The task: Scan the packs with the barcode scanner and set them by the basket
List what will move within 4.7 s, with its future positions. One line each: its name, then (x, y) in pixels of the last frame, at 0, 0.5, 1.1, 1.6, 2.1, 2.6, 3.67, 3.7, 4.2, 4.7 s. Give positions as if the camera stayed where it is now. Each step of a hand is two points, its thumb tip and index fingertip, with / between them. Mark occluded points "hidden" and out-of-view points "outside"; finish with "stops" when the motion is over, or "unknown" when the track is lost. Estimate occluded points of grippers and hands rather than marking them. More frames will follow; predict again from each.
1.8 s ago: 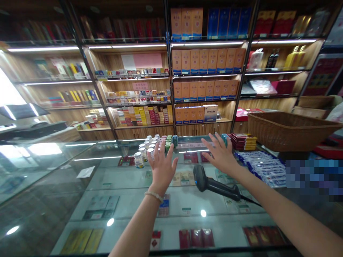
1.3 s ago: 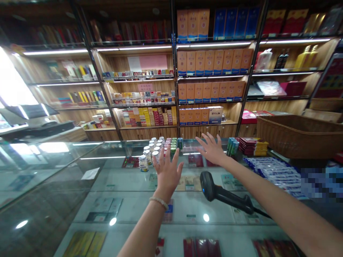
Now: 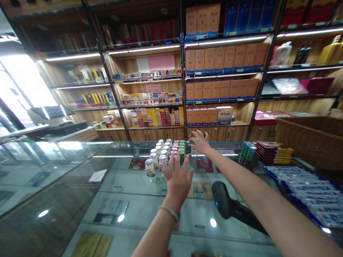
teal and green gum pack: (188, 147) (189, 147) (206, 151) (217, 162) (218, 172) (215, 171) (224, 178) (224, 178) (227, 178) (224, 177)
left hand: (190, 169)/(188, 155) (190, 168)/(187, 155) (194, 169)/(190, 156) (203, 172)/(198, 159) (213, 178)/(206, 167) (206, 174)/(202, 166) (209, 176)/(207, 172) (210, 176)/(207, 172) (213, 181)/(210, 168) (208, 176)/(207, 171)
right hand: (189, 144)/(190, 142) (190, 144)/(191, 143) (206, 145)/(207, 145) (219, 151)/(220, 151) (221, 161)/(222, 160) (221, 163)/(221, 162) (231, 174)/(225, 168) (231, 174)/(225, 169) (232, 174)/(227, 169) (229, 180)/(224, 163)

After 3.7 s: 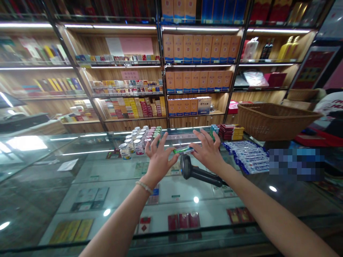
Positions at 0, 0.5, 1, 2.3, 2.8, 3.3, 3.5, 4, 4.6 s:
black handheld barcode scanner: (198, 173) (198, 173) (198, 173) (205, 157) (204, 170) (205, 169) (202, 166) (196, 168) (193, 169)
teal and green gum pack: (183, 151) (184, 150) (183, 149) (177, 147) stops
left hand: (176, 153)/(175, 151) (179, 156)/(176, 147) (175, 153)/(174, 150) (170, 152)/(169, 148) stops
right hand: (193, 150)/(190, 147) (193, 149)/(191, 147) (190, 154)/(188, 142) (203, 167)/(201, 159) (200, 183)/(199, 171) (202, 180)/(201, 170) (202, 178)/(201, 168) (199, 176)/(196, 164) (191, 177)/(193, 166)

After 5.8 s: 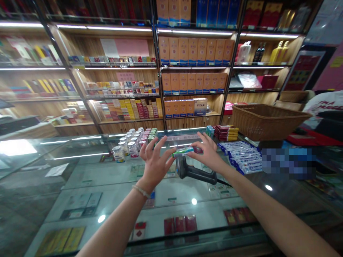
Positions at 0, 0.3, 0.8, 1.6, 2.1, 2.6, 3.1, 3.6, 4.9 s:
teal and green gum pack: (183, 151) (184, 152) (186, 156) (194, 145) (213, 135) (214, 133) (213, 134) (213, 134) (207, 137)
left hand: (173, 155)/(174, 151) (177, 159)/(177, 150) (178, 160)/(178, 158) (191, 151)/(188, 152) (209, 139)/(208, 139) (212, 137)/(211, 137) (212, 139)/(211, 140) (213, 137)/(210, 138) (207, 135)/(196, 125)
right hand: (186, 152)/(190, 149) (188, 153)/(191, 147) (189, 157)/(186, 151) (197, 142)/(196, 132) (217, 131)/(215, 128) (218, 132)/(215, 129) (217, 135)/(214, 132) (218, 133)/(214, 131) (212, 137)/(211, 125)

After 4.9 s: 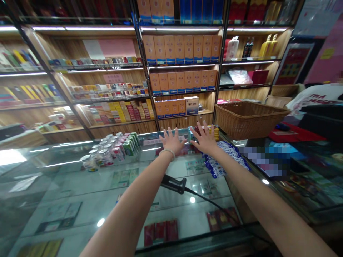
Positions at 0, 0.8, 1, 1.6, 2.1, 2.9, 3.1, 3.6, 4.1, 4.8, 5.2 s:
green gum pack: hidden hidden hidden hidden (118, 154) (118, 154) (118, 154) (120, 154) (119, 151) (127, 159) (131, 161)
left hand: (186, 139)/(176, 128) (150, 142)/(144, 130) (144, 150)/(139, 137) (134, 162)/(131, 149) (129, 162)/(123, 149) (127, 164)/(118, 150) (128, 164)/(119, 151) (127, 165)/(119, 151) (130, 163)/(120, 151) (134, 161)/(132, 157) (136, 162)/(136, 158)
right hand: (190, 141)/(190, 128) (167, 142)/(167, 128) (164, 146)/(165, 132) (163, 154)/(164, 141) (153, 151)/(154, 138) (130, 156)/(128, 146) (129, 154)/(129, 148) (128, 151)/(133, 148) (131, 144)/(136, 144) (147, 147)/(150, 152) (152, 153)/(156, 158)

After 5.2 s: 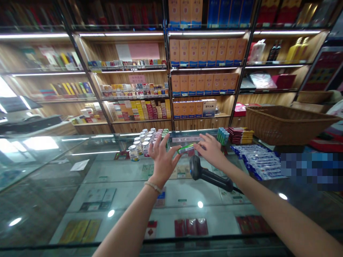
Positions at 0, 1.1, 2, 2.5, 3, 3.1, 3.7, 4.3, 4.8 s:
black handheld barcode scanner: (208, 176) (202, 171) (208, 163) (207, 166) (206, 163) (206, 163) (204, 173) stops
right hand: (193, 145)/(195, 151) (200, 179)/(203, 168) (203, 176)/(202, 168) (205, 180)/(202, 173) (208, 174)/(207, 165) (210, 173)/(208, 164) (210, 179)/(207, 171) (208, 181)/(205, 171) (204, 190)/(202, 168)

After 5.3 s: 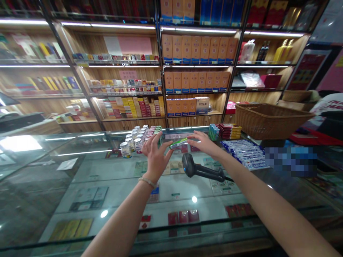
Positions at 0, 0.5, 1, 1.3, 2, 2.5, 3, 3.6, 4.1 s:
green gum pack: (179, 143) (182, 144) (183, 146) (181, 144) (189, 138) (206, 128) stops
left hand: (173, 148)/(171, 143) (177, 151)/(175, 144) (178, 151)/(177, 148) (178, 151)/(176, 150) (187, 144)/(185, 143) (205, 132)/(203, 131) stops
right hand: (186, 141)/(187, 139) (188, 142)/(188, 139) (186, 144)/(182, 137) (185, 140)/(182, 134) (192, 134)/(192, 133) (211, 123)/(210, 123) (211, 126)/(208, 125) (213, 130)/(208, 127) (218, 121)/(212, 115)

